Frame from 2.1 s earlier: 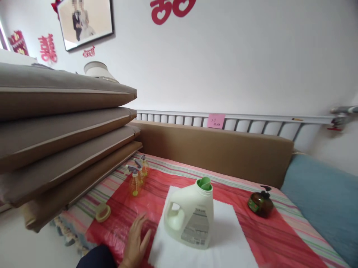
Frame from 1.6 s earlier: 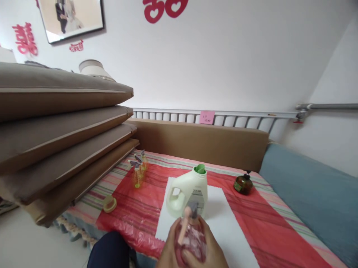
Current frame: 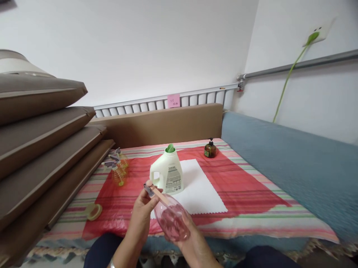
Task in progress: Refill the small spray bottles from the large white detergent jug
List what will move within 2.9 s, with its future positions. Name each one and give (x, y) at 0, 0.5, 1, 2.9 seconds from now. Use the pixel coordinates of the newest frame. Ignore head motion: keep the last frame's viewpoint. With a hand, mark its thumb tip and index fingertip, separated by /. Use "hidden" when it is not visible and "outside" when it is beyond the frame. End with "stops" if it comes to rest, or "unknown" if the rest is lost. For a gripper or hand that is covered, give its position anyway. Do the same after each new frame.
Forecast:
grey and pink spray trigger head: (151, 191) (151, 185) (147, 186) (141, 166)
left hand: (157, 195)/(156, 187) (155, 192)/(157, 185) (156, 194)/(150, 184) (137, 166)/(140, 161)

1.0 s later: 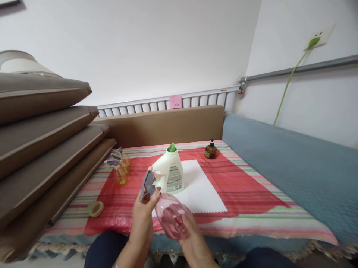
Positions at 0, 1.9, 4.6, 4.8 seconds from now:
pink transparent spray bottle: (172, 217) hidden (216, 140) (209, 141)
grey and pink spray trigger head: (150, 183) (144, 165) hidden (175, 155)
large white detergent jug: (169, 170) (169, 170) hidden (188, 171)
left hand: (158, 190)/(153, 181) (140, 165)/(142, 160) unknown

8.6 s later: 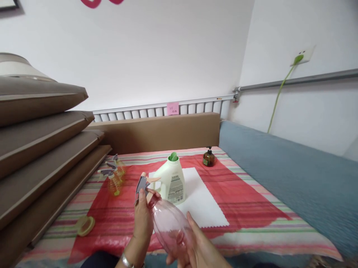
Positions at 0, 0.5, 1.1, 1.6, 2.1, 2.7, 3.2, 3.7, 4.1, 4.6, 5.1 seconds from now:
pink transparent spray bottle: (172, 227) (171, 225) (171, 231) (171, 220) (174, 220) (176, 229) (175, 216) (171, 217) (169, 218) (169, 221) (173, 217)
grey and pink spray trigger head: (143, 185) (141, 186) (146, 183) (146, 179) (147, 180) (150, 179) (145, 180) (142, 181) (141, 183) stops
left hand: (143, 188)/(152, 190) (143, 190)/(151, 195) (145, 185)/(155, 193) (149, 184)/(149, 183) (150, 187)/(153, 187) (152, 186)/(159, 185) (152, 187)/(152, 183) (149, 188)/(150, 188) (148, 190)/(148, 187) (147, 191)/(147, 190) (149, 192)/(148, 193)
right hand: (187, 212)/(166, 240) (181, 225)/(182, 213) (185, 216)/(168, 240) (185, 218)/(179, 214) (181, 231)/(187, 211) (191, 216)/(169, 233) (185, 231)/(189, 205) (176, 242)/(185, 208) (192, 212)/(179, 211) (189, 217)/(171, 233) (181, 239)/(188, 205)

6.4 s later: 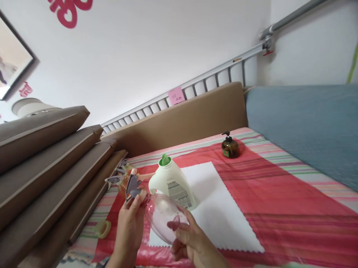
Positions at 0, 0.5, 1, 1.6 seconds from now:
pink transparent spray bottle: (166, 217) (162, 224) (165, 222) (165, 231)
grey and pink spray trigger head: (134, 185) (130, 193) (130, 194) (134, 193)
left hand: (141, 193)/(141, 191) (136, 200)/(136, 192) (137, 204)/(137, 199) (138, 203)/(139, 200)
right hand: (178, 227)/(178, 206) (179, 228)/(171, 214) (184, 218)/(175, 213) (182, 221)/(174, 212)

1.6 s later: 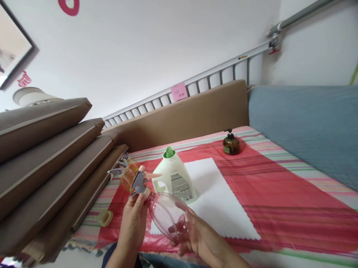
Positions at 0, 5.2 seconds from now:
pink transparent spray bottle: (169, 217) (117, 198)
grey and pink spray trigger head: (140, 182) (108, 183)
dark green pump bottle: (231, 145) (188, 219)
black pump head with tube: (229, 132) (177, 203)
left hand: (144, 192)/(145, 189) (178, 242)/(175, 202)
right hand: (186, 210)/(177, 202) (173, 221)/(170, 204)

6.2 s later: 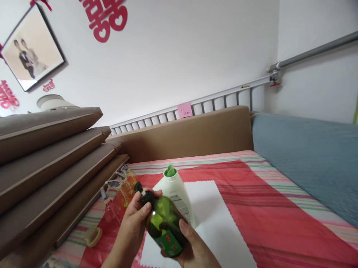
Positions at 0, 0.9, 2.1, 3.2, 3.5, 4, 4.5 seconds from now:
large white detergent jug: (176, 194) (176, 194) (176, 194) (176, 194) (172, 203) (174, 203) (186, 205)
dark green pump bottle: (167, 226) (168, 225) (165, 227) (192, 205) (211, 196) (223, 190) (225, 172)
black pump head with tube: (143, 192) (142, 195) (138, 195) (135, 182) (158, 170) (170, 172) (187, 174)
left hand: (151, 202)/(154, 191) (145, 200)/(148, 188) (145, 200)/(145, 189) (145, 178)/(144, 177) (167, 169)/(165, 165) (180, 176)/(180, 168) (194, 181)/(191, 166)
right hand: (180, 217)/(169, 207) (181, 219)/(175, 203) (178, 220)/(173, 206) (206, 201)/(192, 200) (227, 194)/(214, 191) (240, 188)/(228, 182) (233, 163)/(228, 160)

